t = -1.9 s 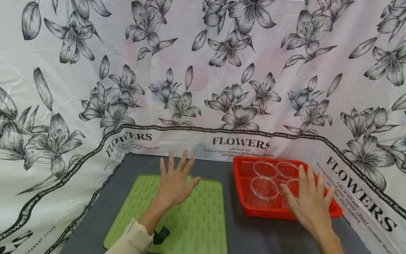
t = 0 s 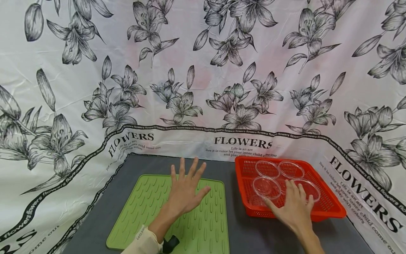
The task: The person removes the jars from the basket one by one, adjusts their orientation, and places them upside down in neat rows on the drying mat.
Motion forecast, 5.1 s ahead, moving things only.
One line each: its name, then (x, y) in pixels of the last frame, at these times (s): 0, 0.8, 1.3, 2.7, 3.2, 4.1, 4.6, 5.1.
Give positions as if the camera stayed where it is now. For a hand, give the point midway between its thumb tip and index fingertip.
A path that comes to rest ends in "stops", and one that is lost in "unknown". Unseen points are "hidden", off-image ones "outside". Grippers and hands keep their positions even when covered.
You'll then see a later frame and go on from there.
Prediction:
clear plastic jar: (264, 193) (264, 193) (264, 193) (264, 189) (264, 186) stops
right hand: (277, 188) (272, 189) (271, 189) (270, 184) (270, 180) stops

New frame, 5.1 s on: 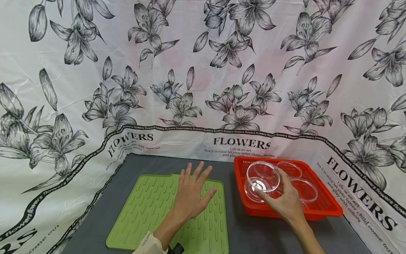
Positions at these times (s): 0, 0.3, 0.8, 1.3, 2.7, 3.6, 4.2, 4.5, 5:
clear plastic jar: (261, 183) (257, 182) (253, 180) (250, 182) (239, 188) (228, 198) (226, 201) stops
left hand: (217, 177) (216, 176) (216, 175) (218, 176) (222, 179) (226, 192) (228, 194) stops
right hand: (268, 178) (265, 176) (260, 175) (257, 177) (245, 182) (233, 193) (231, 195) stops

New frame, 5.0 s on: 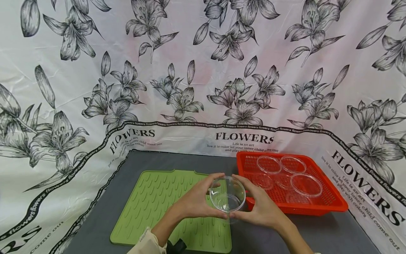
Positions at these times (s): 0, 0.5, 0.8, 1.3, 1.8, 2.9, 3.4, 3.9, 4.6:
clear plastic jar: (228, 198) (227, 196) (225, 194) (223, 192) (223, 191) (221, 195) (224, 198) (224, 203) (222, 205)
left hand: (230, 193) (227, 190) (223, 187) (220, 184) (219, 183) (219, 183) (229, 191) (226, 196) (221, 203)
right hand: (233, 193) (235, 191) (236, 192) (236, 194) (235, 195) (233, 198) (232, 200) (231, 203) (228, 203)

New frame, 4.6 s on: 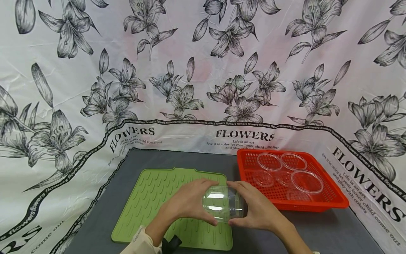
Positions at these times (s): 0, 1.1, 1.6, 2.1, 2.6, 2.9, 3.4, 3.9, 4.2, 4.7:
clear plastic jar: (223, 203) (216, 188) (217, 188) (216, 187) (216, 189) (215, 189) (215, 189) (211, 182) (205, 179) (196, 177)
left hand: (222, 201) (214, 188) (215, 189) (213, 189) (212, 189) (208, 189) (185, 180) (158, 175) (150, 182) (151, 191)
right hand: (229, 201) (236, 186) (236, 183) (233, 182) (232, 182) (230, 183) (231, 182) (226, 175) (219, 171) (207, 171)

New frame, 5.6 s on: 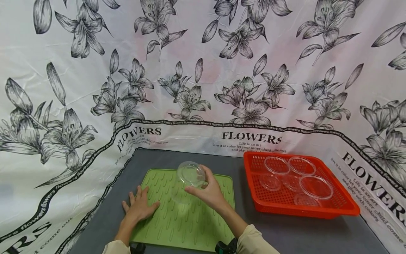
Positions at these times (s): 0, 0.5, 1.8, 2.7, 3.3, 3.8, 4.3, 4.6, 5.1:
clear plastic jar: (188, 182) (182, 180) (174, 178) (168, 178) (169, 178) (166, 177) stops
right hand: (197, 175) (191, 172) (182, 169) (176, 170) (177, 169) (174, 168) stops

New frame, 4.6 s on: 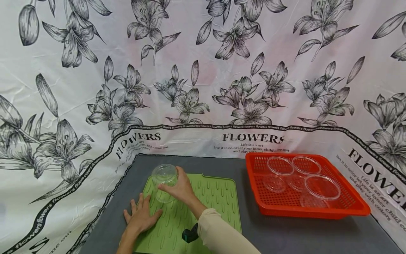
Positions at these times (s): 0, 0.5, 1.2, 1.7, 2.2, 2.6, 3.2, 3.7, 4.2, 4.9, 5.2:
right hand: (172, 174) (172, 175) (177, 177) (183, 177) (187, 176) (190, 174) (193, 173) (196, 173) (197, 173) (198, 173) (201, 172)

